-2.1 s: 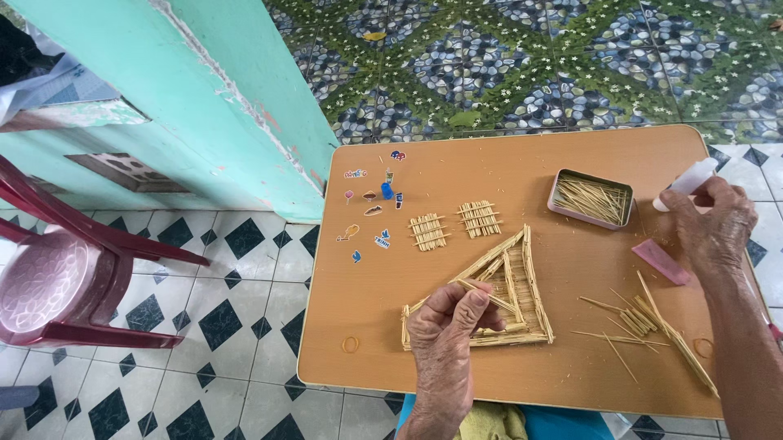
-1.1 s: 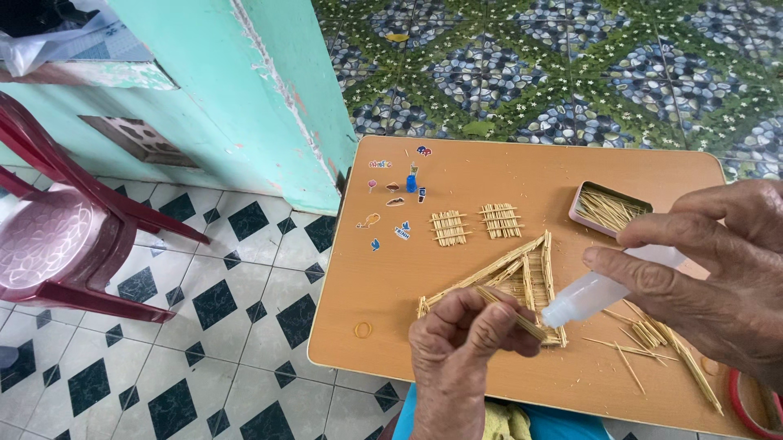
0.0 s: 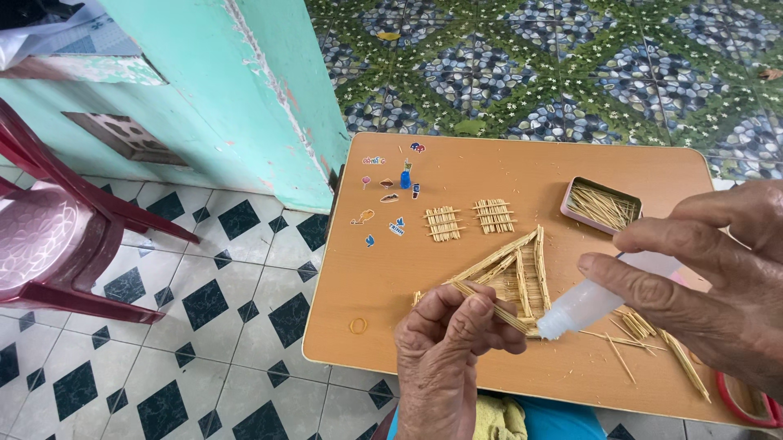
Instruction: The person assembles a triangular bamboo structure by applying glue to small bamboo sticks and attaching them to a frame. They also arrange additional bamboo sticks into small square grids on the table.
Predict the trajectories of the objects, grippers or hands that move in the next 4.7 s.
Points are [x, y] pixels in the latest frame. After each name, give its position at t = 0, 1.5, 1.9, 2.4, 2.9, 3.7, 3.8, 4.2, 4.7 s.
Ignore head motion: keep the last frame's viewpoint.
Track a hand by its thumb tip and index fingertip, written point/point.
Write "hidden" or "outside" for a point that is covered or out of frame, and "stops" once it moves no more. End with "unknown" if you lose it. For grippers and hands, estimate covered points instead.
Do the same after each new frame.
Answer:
translucent white glue bottle: [603, 293] [603, 308] [606, 308] [610, 309] [605, 283] [611, 263] stops
small bundle of bamboo sticks: [494, 308] [502, 312] [506, 312] [511, 312] [509, 291] [516, 276] stops
left hand: [484, 298]/[489, 300] [499, 298]/[502, 319] [505, 298]/[503, 321] [509, 295]/[511, 322] [507, 276]/[511, 293] [511, 264]/[515, 276] [509, 264]/[514, 275] [509, 265]/[504, 281] [508, 269]/[499, 284]
right hand: [629, 282]/[587, 252] [646, 292]/[591, 259] [651, 286]/[595, 256] [646, 295]/[609, 261] [646, 264]/[603, 238] [648, 247]/[607, 222] [649, 244]/[609, 222] [647, 244]/[605, 219] [643, 248]/[607, 225]

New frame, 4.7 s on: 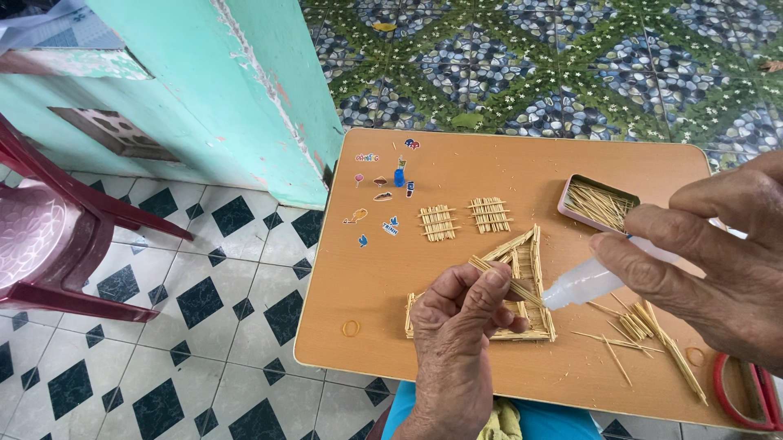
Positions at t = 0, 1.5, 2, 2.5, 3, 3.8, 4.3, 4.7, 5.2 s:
translucent white glue bottle: [607, 274] [610, 228] stops
small bundle of bamboo sticks: [507, 281] [486, 253] [476, 256] [475, 266] hidden hidden hidden hidden hidden
left hand: [501, 273]/[491, 289] [477, 252]/[479, 251] [473, 253]/[472, 250] [487, 270]/[480, 268] [463, 270]/[457, 280] [456, 268]/[465, 275] [450, 264]/[462, 273] [443, 268]/[456, 264] [443, 270]/[455, 267]
right hand: [640, 254]/[604, 230] [591, 243]/[596, 225] [592, 247]/[608, 220] [600, 254]/[596, 238] [462, 274]/[459, 266] [468, 255]/[464, 258] [465, 264]/[462, 267] [459, 272]/[456, 271] [460, 273]/[458, 272]

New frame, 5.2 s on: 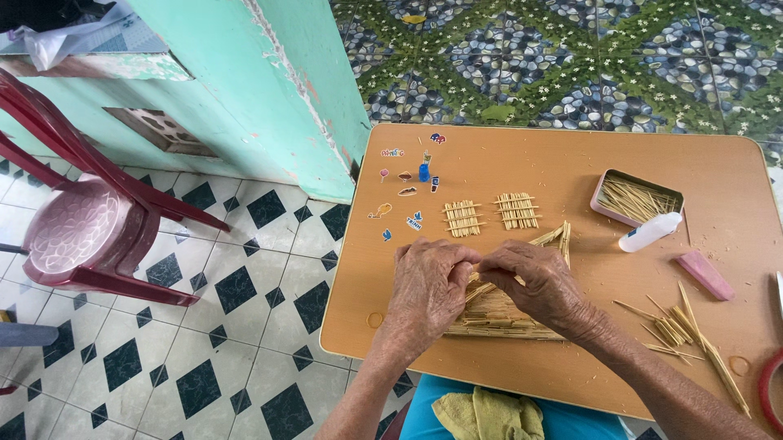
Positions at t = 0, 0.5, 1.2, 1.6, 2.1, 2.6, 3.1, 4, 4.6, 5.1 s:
left hand: [466, 267]/[478, 265] [463, 268]/[474, 265] [470, 269]/[481, 268] [468, 270]/[475, 266] [483, 274]/[484, 270] [484, 276]/[487, 273] [482, 273]/[482, 273] [482, 272]/[480, 275] [490, 266]/[489, 271] [483, 270]/[479, 278]
right hand: [484, 270]/[481, 270] [482, 269]/[477, 270] [486, 268]/[477, 268] [487, 275]/[480, 269] [490, 279]/[484, 259] [494, 277]/[489, 267] [484, 277]/[485, 274] [481, 285]/[493, 281] [483, 279]/[489, 277] [487, 277]/[485, 272]

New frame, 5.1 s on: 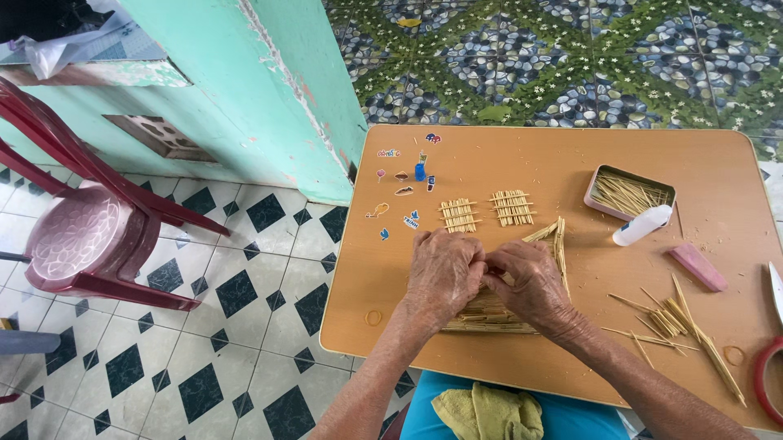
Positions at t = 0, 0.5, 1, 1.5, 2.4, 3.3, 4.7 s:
left hand: [479, 266]/[474, 273] [479, 265]/[475, 275] [475, 260]/[476, 274] [474, 263]/[478, 272] [474, 262]/[475, 268] [427, 327]/[431, 321] [480, 347]/[448, 297]

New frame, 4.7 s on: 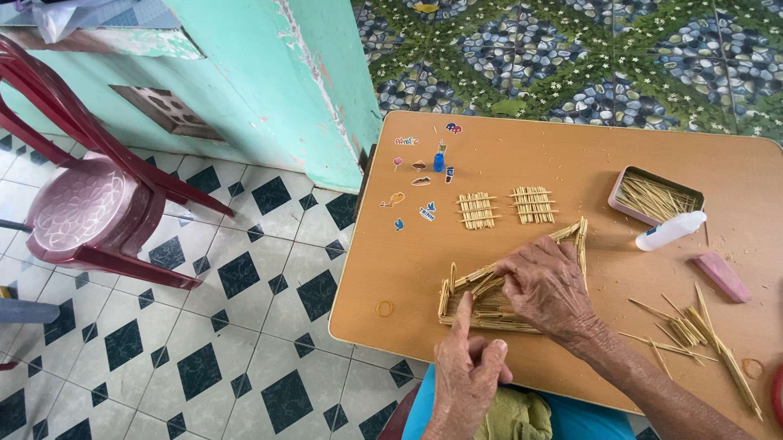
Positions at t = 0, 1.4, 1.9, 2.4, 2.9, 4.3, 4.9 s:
left hand: [499, 345]/[466, 292] [454, 288]/[453, 286] stops
right hand: [513, 280]/[501, 274] [492, 272]/[490, 264] [493, 270]/[491, 266] [498, 271]/[490, 257] [497, 276]/[492, 261] [494, 276]/[494, 263] [496, 268]/[499, 261]

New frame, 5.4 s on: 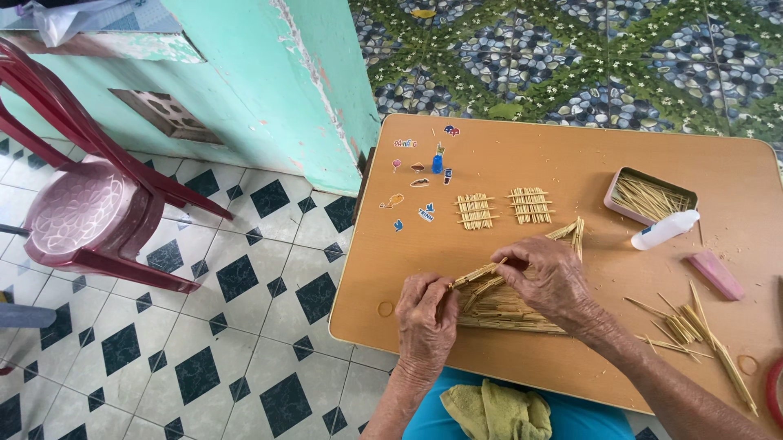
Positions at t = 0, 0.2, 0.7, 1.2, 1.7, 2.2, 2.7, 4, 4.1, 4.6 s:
right hand: [495, 264]/[496, 261] [490, 267]/[490, 262] [490, 270]/[495, 261] [507, 280]/[501, 263] [523, 285]/[512, 274] [528, 285]/[513, 279] [452, 285]/[454, 283] [487, 192]/[474, 199] [484, 189]/[474, 197] [491, 185]/[491, 192]

